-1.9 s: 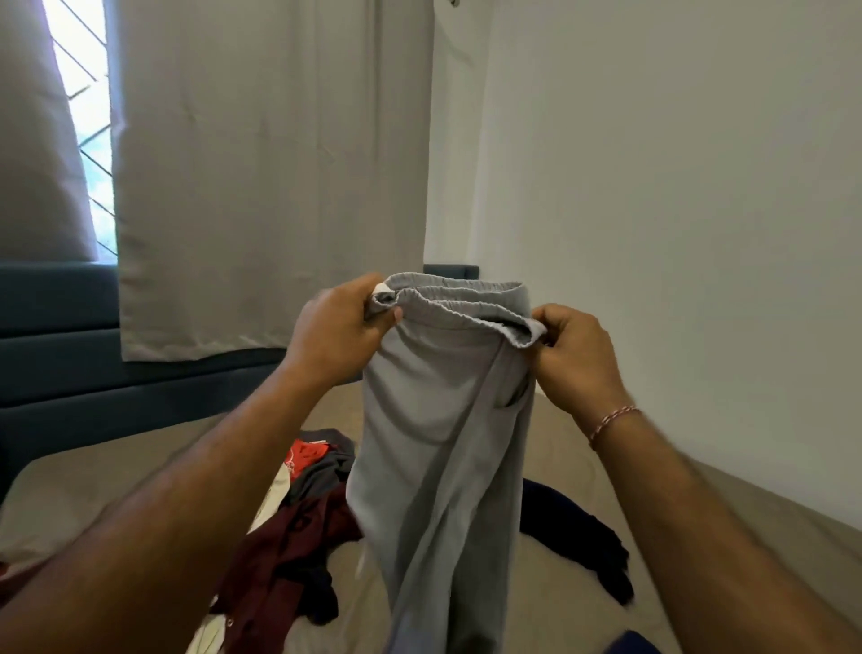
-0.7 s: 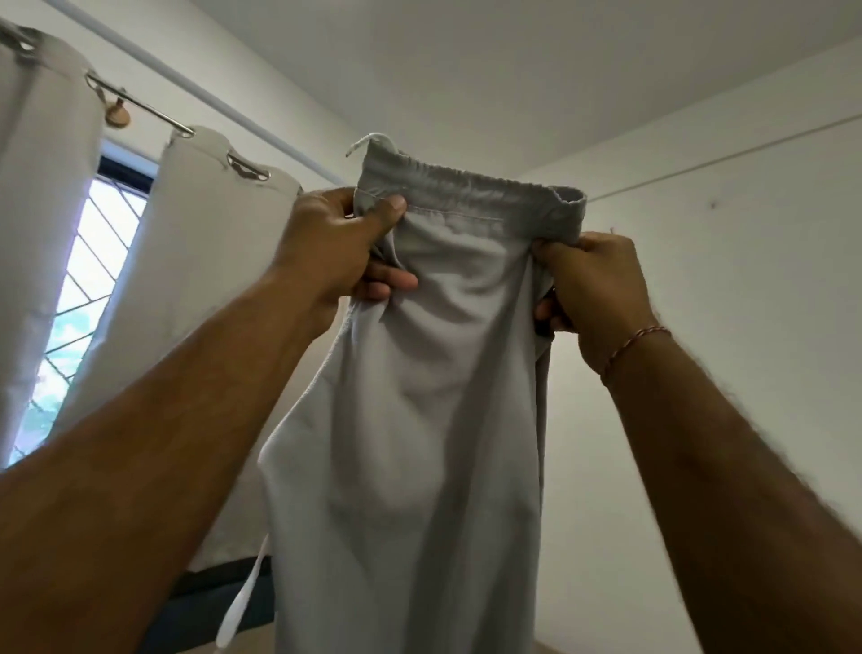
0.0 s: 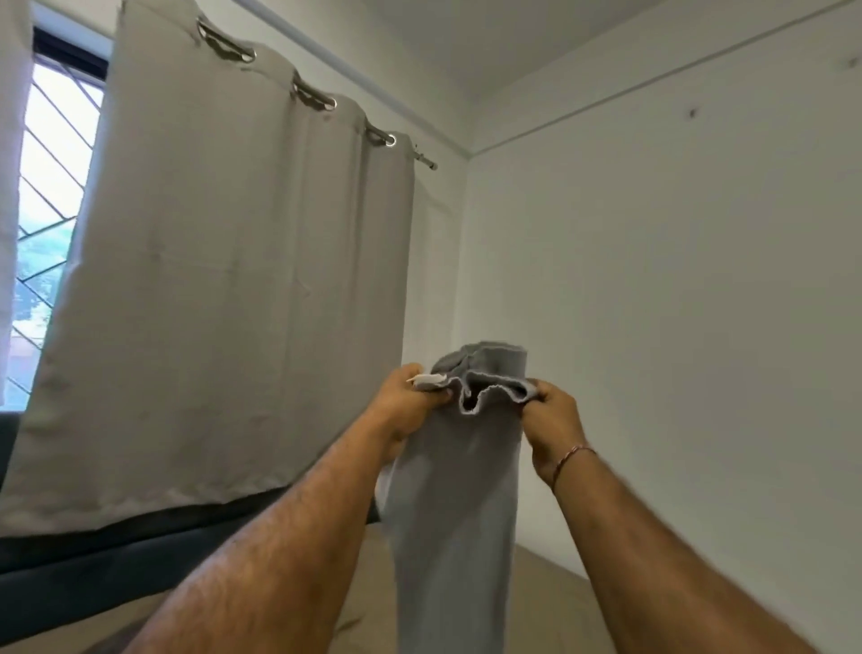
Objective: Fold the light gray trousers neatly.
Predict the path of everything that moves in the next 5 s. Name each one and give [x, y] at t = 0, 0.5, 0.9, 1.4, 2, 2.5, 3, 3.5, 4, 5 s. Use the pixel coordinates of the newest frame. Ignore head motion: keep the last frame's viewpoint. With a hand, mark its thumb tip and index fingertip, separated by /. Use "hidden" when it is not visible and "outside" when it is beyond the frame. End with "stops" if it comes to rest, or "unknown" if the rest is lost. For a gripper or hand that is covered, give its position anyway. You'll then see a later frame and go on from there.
light gray trousers: [455, 492] [511, 454] outside outside outside outside outside outside outside outside
left hand: [452, 400]/[437, 397] [441, 479]/[438, 440] unknown
right hand: [515, 409]/[501, 390] [598, 452]/[594, 429] unknown

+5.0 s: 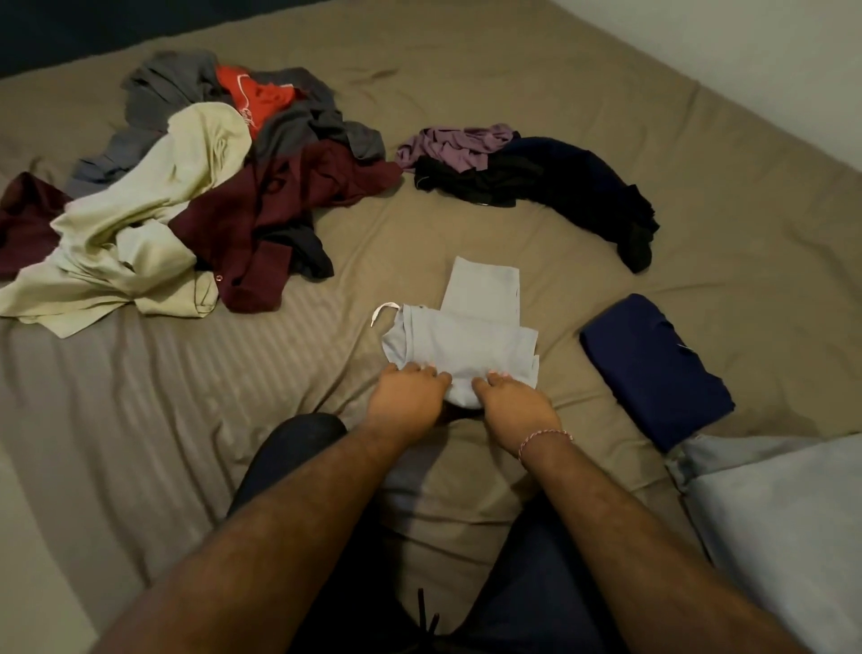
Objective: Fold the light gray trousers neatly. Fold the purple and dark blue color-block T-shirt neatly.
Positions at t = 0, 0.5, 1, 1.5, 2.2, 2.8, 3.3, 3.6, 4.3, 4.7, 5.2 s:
light gray trousers: [465, 344] [484, 379] [464, 365] [535, 345] outside hidden hidden hidden hidden hidden [764, 459]
purple and dark blue T-shirt: [519, 151] [519, 151] [519, 151] [519, 151] [519, 151] [519, 151] [519, 151] [510, 158] [499, 138] [475, 170] [444, 235]
left hand: [452, 400]/[439, 382] [438, 328]/[439, 312] [471, 392]/[466, 395] [556, 365]/[554, 344] [800, 545]/[775, 508] [347, 288]/[337, 275] [445, 175]/[439, 137] [446, 180]/[441, 170] [428, 180]/[431, 187] [382, 241]/[391, 252] [263, 286]/[280, 297]
right hand: [491, 403]/[479, 382] [539, 364]/[530, 343] [501, 418]/[522, 403] [631, 401]/[595, 390] outside [376, 330]/[387, 283] [456, 182]/[475, 142] [458, 188]/[466, 172] [469, 185]/[465, 188] [436, 257]/[429, 264] [435, 325]/[426, 303]

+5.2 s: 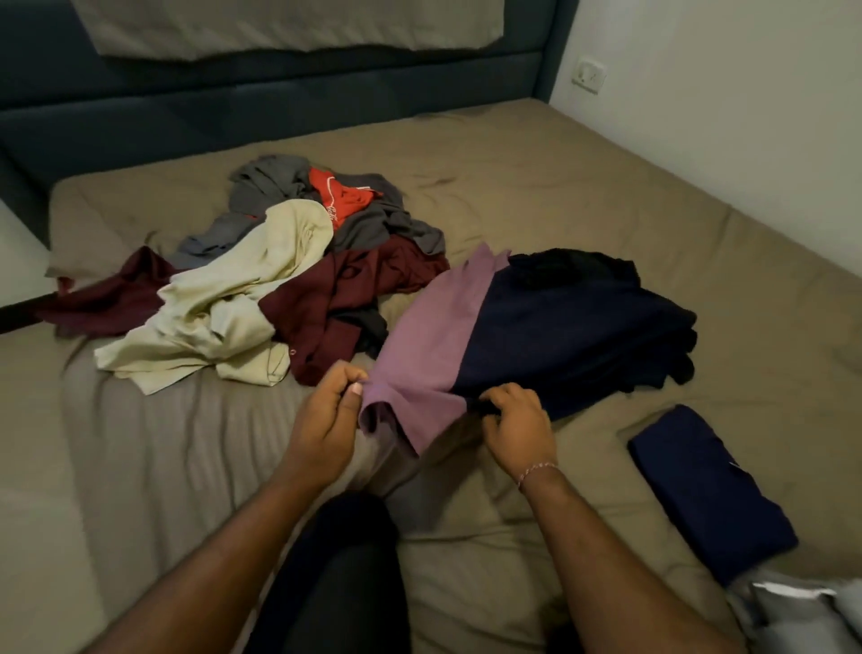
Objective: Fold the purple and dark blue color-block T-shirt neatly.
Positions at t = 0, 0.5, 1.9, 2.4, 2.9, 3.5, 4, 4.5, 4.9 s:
purple and dark blue T-shirt: [512, 344] [478, 385] [525, 117] [452, 327] [424, 407] [434, 375] [431, 358] [429, 360] [417, 389]
left hand: [357, 382]/[368, 391] [425, 463]/[428, 457] outside [268, 395]/[282, 360] [202, 476]/[213, 463] [236, 339]/[249, 321] [310, 383]/[298, 385] [290, 361]/[277, 362] [247, 408]/[225, 402]
right hand: [492, 422]/[483, 399] [436, 458]/[430, 450] [789, 84]/[768, 51] [636, 447]/[625, 423] [609, 542]/[599, 519] [617, 492]/[619, 503] [527, 490]/[533, 449] [592, 489]/[580, 473] [614, 510]/[590, 496]

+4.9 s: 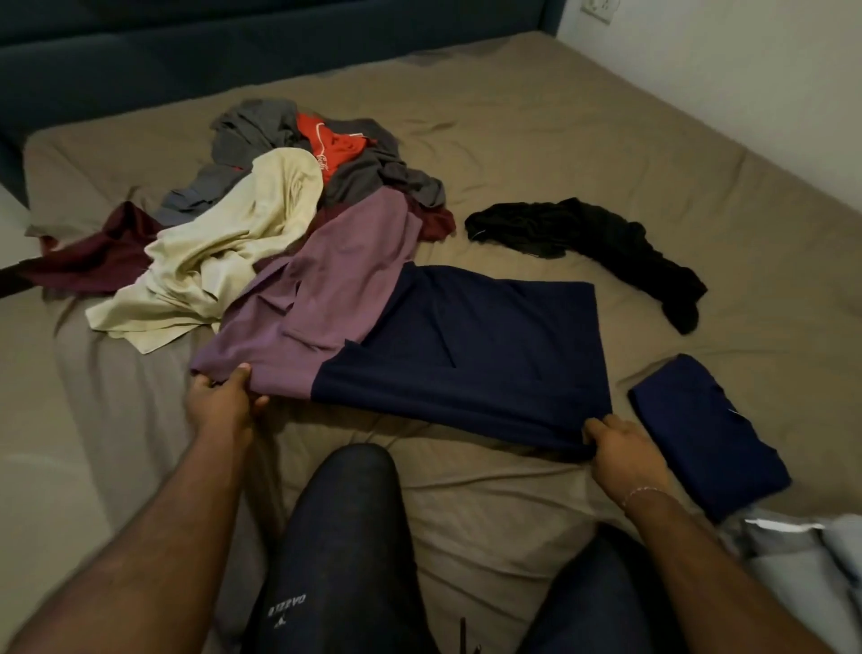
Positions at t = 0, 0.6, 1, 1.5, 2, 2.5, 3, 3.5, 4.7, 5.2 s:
purple and dark blue T-shirt: [418, 344] [415, 396] [420, 394] [439, 392] [434, 390] [419, 410] [408, 424] [395, 411] [455, 412] [502, 420]
left hand: [246, 366]/[223, 360] [209, 445]/[188, 449] [355, 319]/[349, 286] [415, 305]/[423, 293] [371, 281]/[377, 276] [269, 340]/[259, 316] [344, 426]/[320, 376] [552, 466]/[536, 427] [551, 487]/[538, 426] [548, 464]/[544, 422]
right hand: [614, 458]/[591, 445] [572, 529]/[573, 502] [528, 398]/[532, 375] [539, 338]/[535, 308] [567, 344]/[570, 348] [603, 403]/[604, 387] [593, 475]/[627, 465] [572, 469]/[576, 452] [640, 450]/[634, 435] [610, 426]/[613, 408]

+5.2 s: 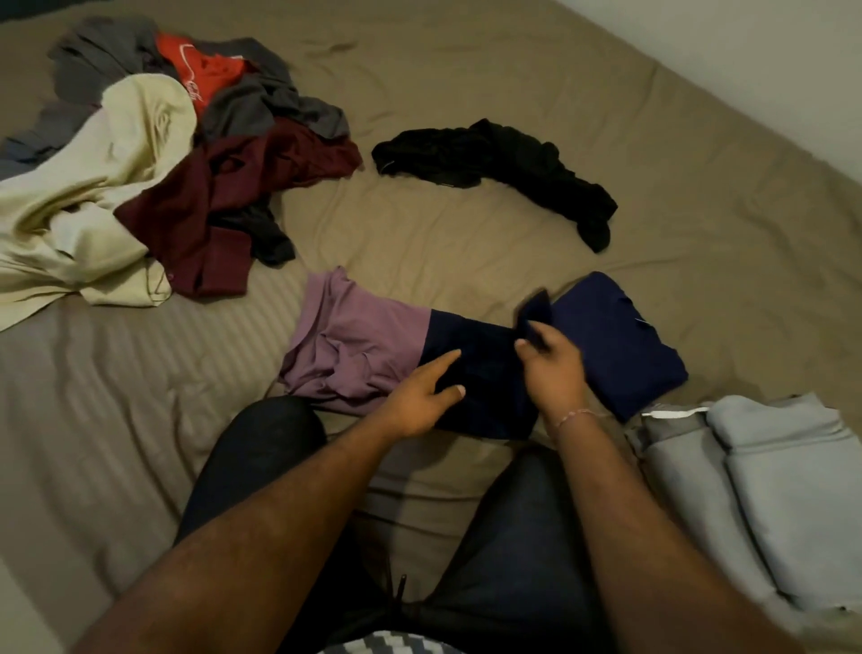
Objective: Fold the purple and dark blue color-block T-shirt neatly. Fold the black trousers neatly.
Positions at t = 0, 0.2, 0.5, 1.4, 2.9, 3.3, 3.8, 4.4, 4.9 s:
purple and dark blue T-shirt: [431, 357] [411, 363] [416, 359] [345, 348] [613, 327] stops
black trousers: [505, 158] [505, 158] [505, 158] [505, 158] [505, 158] [505, 158] [505, 158] [497, 153] [448, 236]
left hand: [461, 387]/[458, 349] [412, 345]/[420, 333] [411, 363]/[396, 334] [315, 334]/[294, 325] [567, 276]/[561, 264] [480, 280]/[467, 262] [447, 262]/[417, 220] [434, 239]/[419, 224] [356, 294]/[359, 276]
right hand: [517, 342]/[521, 325] [466, 343]/[475, 335] [474, 386]/[491, 383] [323, 363]/[348, 344] [628, 350]/[645, 349] [501, 299]/[531, 273] [464, 213]/[469, 188] [447, 245]/[437, 235] [380, 353]/[370, 340]

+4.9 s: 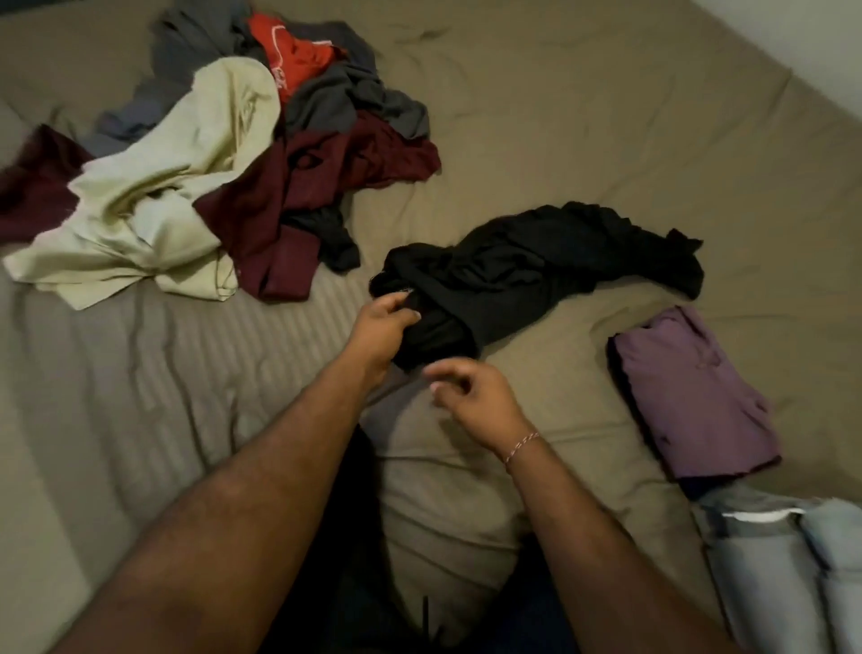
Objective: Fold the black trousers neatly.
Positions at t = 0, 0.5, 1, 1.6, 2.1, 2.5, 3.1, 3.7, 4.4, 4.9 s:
black trousers: [525, 267] [444, 380] [451, 436] [465, 423] [462, 428] [462, 444] [461, 460] [455, 454] stops
left hand: [418, 319]/[424, 299] [345, 367]/[350, 345] [420, 438]/[397, 456] [447, 508]/[461, 500] [468, 519]/[466, 513] [461, 502]/[449, 511] [441, 499]/[450, 518] [439, 531]/[435, 555] [410, 516]/[427, 530] [425, 528]/[423, 550]
right hand: [436, 390]/[428, 374] [445, 377]/[424, 371] [502, 430]/[503, 412] [464, 505]/[473, 485] [469, 514]/[471, 521] [478, 489]/[478, 507] [418, 550]/[419, 558] [477, 508]/[474, 517] [474, 530]/[461, 519] [461, 518]/[455, 505]

